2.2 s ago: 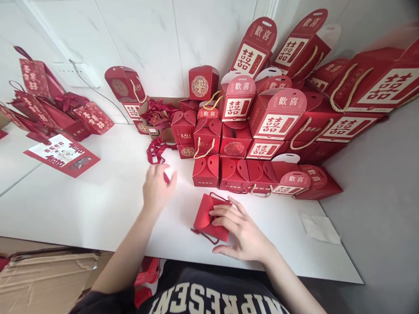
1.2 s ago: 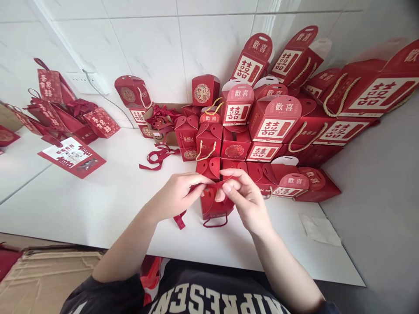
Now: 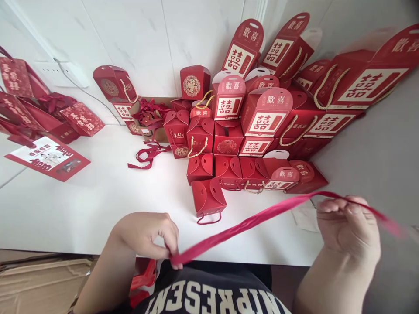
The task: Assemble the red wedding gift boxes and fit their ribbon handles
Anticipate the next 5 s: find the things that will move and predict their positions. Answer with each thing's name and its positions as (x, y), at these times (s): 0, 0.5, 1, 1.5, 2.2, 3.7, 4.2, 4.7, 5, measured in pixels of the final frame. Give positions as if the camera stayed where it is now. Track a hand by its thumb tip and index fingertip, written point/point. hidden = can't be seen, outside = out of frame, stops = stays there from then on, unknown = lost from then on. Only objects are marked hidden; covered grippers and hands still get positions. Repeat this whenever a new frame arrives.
small red gift box with cord handles: (209, 197) (211, 197) (207, 202) (205, 201) (203, 200) (198, 202) stops
crimson satin ribbon: (262, 216) (231, 237) (230, 236) (226, 237) (224, 237) (216, 242) (217, 243) (217, 245) (218, 202)
left hand: (170, 259)/(179, 270) (214, 206)/(212, 187) (202, 199)/(214, 195) (202, 200)/(209, 197) (203, 200)/(208, 198) (190, 197)/(190, 189) (188, 192)/(189, 197) (192, 189)/(191, 196) (170, 185)/(170, 190)
right hand: (342, 202)/(354, 199) (233, 193)/(230, 191) (228, 200)/(223, 191) (220, 204)/(230, 222) (214, 201)/(223, 219) (199, 186)/(199, 195) (194, 191)/(196, 201) (196, 193)/(197, 201) (227, 190)/(224, 189)

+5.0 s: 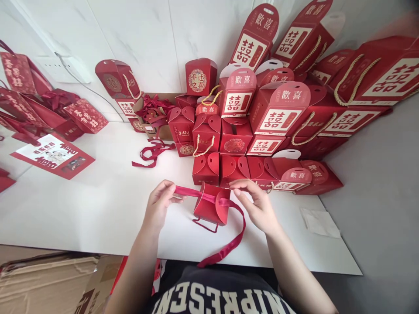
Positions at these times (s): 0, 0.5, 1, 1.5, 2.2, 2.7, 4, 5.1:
small red gift box with cord handles: (212, 204) (212, 204) (212, 204) (212, 204) (212, 204) (212, 204) (225, 215) (225, 210)
crimson satin ribbon: (226, 203) (200, 197) (203, 196) (214, 197) (233, 175) (241, 170) (243, 172) (228, 184)
left hand: (176, 186)/(175, 190) (138, 188)/(138, 188) (119, 191)/(116, 193) (117, 188)/(110, 174) (231, 160)/(226, 168) (244, 151)/(231, 163) (223, 214)/(230, 210) (226, 203)/(229, 203)
right hand: (236, 191)/(232, 190) (235, 207)/(228, 205) (273, 194)/(272, 193) (321, 173)/(339, 159) (245, 164)/(248, 170) (248, 154)/(238, 160) (263, 130)/(262, 145) (236, 193)/(232, 195)

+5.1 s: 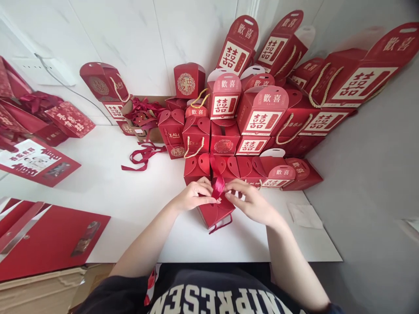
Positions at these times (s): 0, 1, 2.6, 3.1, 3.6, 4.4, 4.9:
crimson satin ribbon: (218, 184) (214, 186) (201, 209) (206, 205) (221, 217) (220, 220) (220, 217)
right hand: (226, 193)/(222, 195) (217, 196)/(215, 197) (213, 209)/(212, 199) (227, 222)/(220, 226) (222, 197)/(214, 198) (222, 201)/(217, 199) (224, 200)/(217, 197)

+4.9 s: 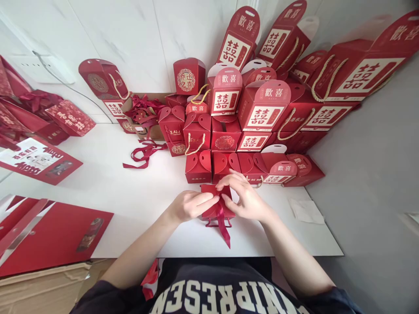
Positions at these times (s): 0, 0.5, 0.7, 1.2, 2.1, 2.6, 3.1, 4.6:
crimson satin ribbon: (221, 212) (219, 210) (220, 209) (226, 189) (218, 199) (218, 198) (215, 201) (211, 202)
left hand: (212, 199)/(218, 199) (212, 199)/(218, 199) (211, 199)/(219, 199) (212, 199)/(219, 201) (212, 204)/(202, 207) (211, 203)/(203, 207) (202, 202)/(196, 209) (208, 211)/(196, 203)
right hand: (225, 196)/(218, 193) (225, 191)/(218, 194) (227, 188)/(220, 190) (252, 183)/(241, 181) (233, 188)/(246, 197) (226, 194)/(236, 201) (230, 198)/(239, 203) (220, 202)/(223, 195)

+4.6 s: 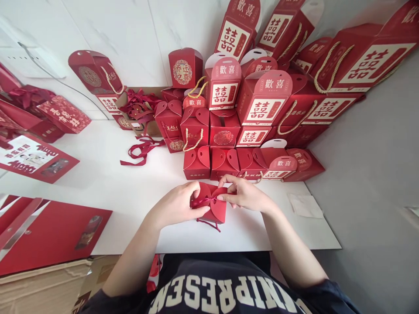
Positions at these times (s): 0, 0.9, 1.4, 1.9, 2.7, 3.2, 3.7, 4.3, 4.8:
left hand: (206, 208)/(194, 199) (204, 208)/(192, 212) (199, 209)/(190, 215) (191, 215)/(188, 217) (214, 199)/(212, 199) (215, 204)/(215, 199) (215, 200)/(210, 197) (212, 195)/(203, 194) (213, 200)/(204, 198)
right hand: (218, 198)/(221, 192) (225, 192)/(232, 199) (226, 195)/(234, 204) (226, 194)/(233, 202) (231, 207)/(229, 208) (214, 196)/(212, 196) (217, 192)/(217, 197) (220, 194)/(219, 190) (214, 200)/(217, 195)

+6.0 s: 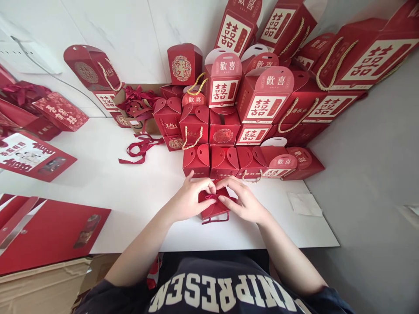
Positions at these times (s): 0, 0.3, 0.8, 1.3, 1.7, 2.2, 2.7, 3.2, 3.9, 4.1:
crimson satin ribbon: (211, 196) (218, 195) (220, 193) (219, 194) (218, 193) (214, 195) stops
left hand: (214, 200)/(213, 196) (209, 196)/(214, 198) (212, 190)/(215, 193) (212, 189)/(206, 193) (213, 190)/(210, 189) (198, 195)/(198, 199) (201, 196)/(204, 196) (203, 197)/(208, 195) (210, 192)/(198, 197) (208, 189)/(196, 196)
right hand: (220, 197)/(216, 193) (220, 196)/(217, 194) (224, 187)/(220, 188) (220, 192)/(218, 192) (221, 193)/(220, 195) (232, 193)/(233, 194) (225, 191)/(226, 194) (228, 191)/(224, 188) (225, 192)/(228, 200) (228, 191)/(232, 198)

